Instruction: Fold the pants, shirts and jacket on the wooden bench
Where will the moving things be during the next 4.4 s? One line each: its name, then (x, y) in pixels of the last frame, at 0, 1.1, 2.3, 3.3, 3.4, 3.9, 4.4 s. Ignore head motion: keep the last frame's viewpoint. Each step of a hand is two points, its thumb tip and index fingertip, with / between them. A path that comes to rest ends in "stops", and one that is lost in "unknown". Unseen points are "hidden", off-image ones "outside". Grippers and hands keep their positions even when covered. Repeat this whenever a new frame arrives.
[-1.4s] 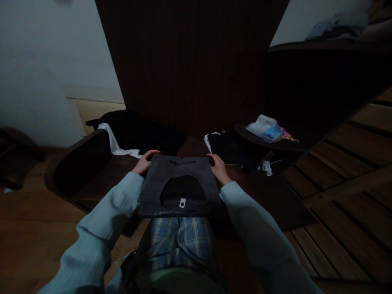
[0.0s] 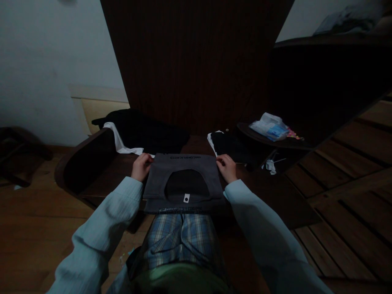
gray printed T-shirt: (185, 180) (184, 179) (184, 184) (186, 185) (186, 185) (189, 187) (194, 194)
left hand: (154, 162)/(151, 165) (159, 171)/(156, 172) (158, 177)/(159, 176) (158, 179)/(157, 183) (158, 181)/(157, 186) (154, 220)/(157, 201) (190, 233)/(185, 235)
right hand: (218, 161)/(216, 162) (212, 173)/(212, 174) (213, 177)/(213, 176) (217, 183)/(219, 189) (217, 190)/(219, 194) (222, 220)/(220, 231) (223, 202)/(217, 198)

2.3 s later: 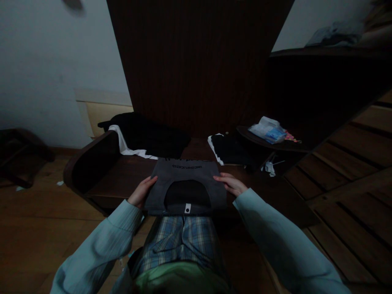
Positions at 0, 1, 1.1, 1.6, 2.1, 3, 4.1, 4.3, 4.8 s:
gray printed T-shirt: (186, 185) (187, 186) (188, 186) (191, 187) (196, 194) (185, 174) (191, 175) stops
left hand: (161, 177)/(161, 176) (161, 179)/(160, 183) (161, 181)/(159, 186) (157, 219)/(160, 200) (192, 231)/(187, 233) (165, 197)/(169, 191) (163, 188)/(161, 182) (161, 188)/(158, 183) (161, 187)/(156, 183)
right hand: (213, 178)/(214, 177) (218, 183)/(220, 189) (218, 190)/(220, 194) (223, 220)/(221, 230) (223, 202)/(218, 198) (188, 150)/(184, 145) (224, 191)/(221, 185) (223, 191)/(223, 186) (225, 192)/(230, 188)

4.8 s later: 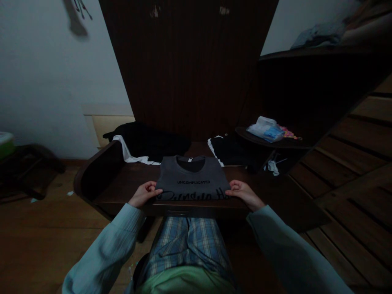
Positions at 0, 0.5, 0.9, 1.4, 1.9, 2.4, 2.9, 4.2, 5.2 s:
gray printed T-shirt: (193, 180) (193, 179) (191, 178) (192, 178) (191, 178) (190, 178) (193, 178) (234, 147) (230, 147)
left hand: (163, 191)/(158, 188) (164, 180)/(162, 181) (160, 175)/(157, 179) (163, 169)/(161, 172) (161, 170)/(160, 170) (162, 182)/(160, 182) (172, 185)/(169, 178) (224, 157)/(220, 153) (223, 160)/(212, 147)
right hand: (226, 193)/(231, 189) (219, 179)/(222, 181) (223, 174)/(226, 180) (219, 169)/(220, 171) (218, 169)/(220, 172) (222, 175)/(221, 179) (211, 179)/(213, 171) (251, 143)/(255, 137) (250, 145)/(250, 144)

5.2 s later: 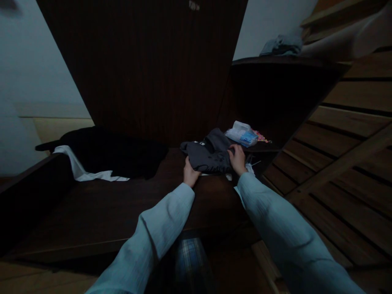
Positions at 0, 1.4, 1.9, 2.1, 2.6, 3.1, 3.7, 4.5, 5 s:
black garment: (110, 153) (110, 153) (110, 153) (110, 153) (110, 153) (110, 153) (110, 153) (114, 155) (123, 157)
left hand: (203, 169)/(190, 155) (197, 175)/(192, 158) (141, 164)/(137, 154) (138, 167)/(135, 158) (139, 165)/(137, 152) (144, 161)/(141, 153) (133, 152)/(135, 152) (141, 154)/(144, 157) (98, 166)/(99, 164)
right hand: (229, 151)/(228, 150) (192, 155)/(196, 151) (172, 169)/(167, 162) (170, 171)/(167, 166) (170, 172)/(167, 172) (168, 172)/(165, 174) (169, 173)/(165, 174) (164, 171)/(168, 157) (179, 156)/(177, 155)

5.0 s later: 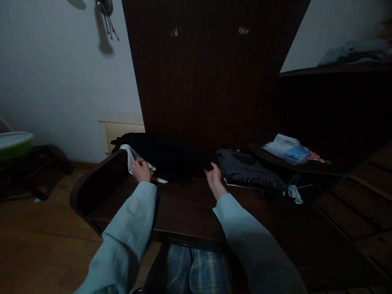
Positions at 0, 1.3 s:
black garment: (167, 157) (187, 166)
left hand: (145, 162)/(146, 161) (165, 174)/(163, 169)
right hand: (211, 163)/(210, 162) (200, 172)/(199, 170)

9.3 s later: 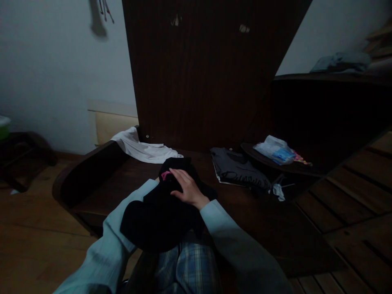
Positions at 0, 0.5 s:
black garment: (164, 208) (175, 196)
right hand: (172, 190)/(171, 169) (194, 170)/(193, 166)

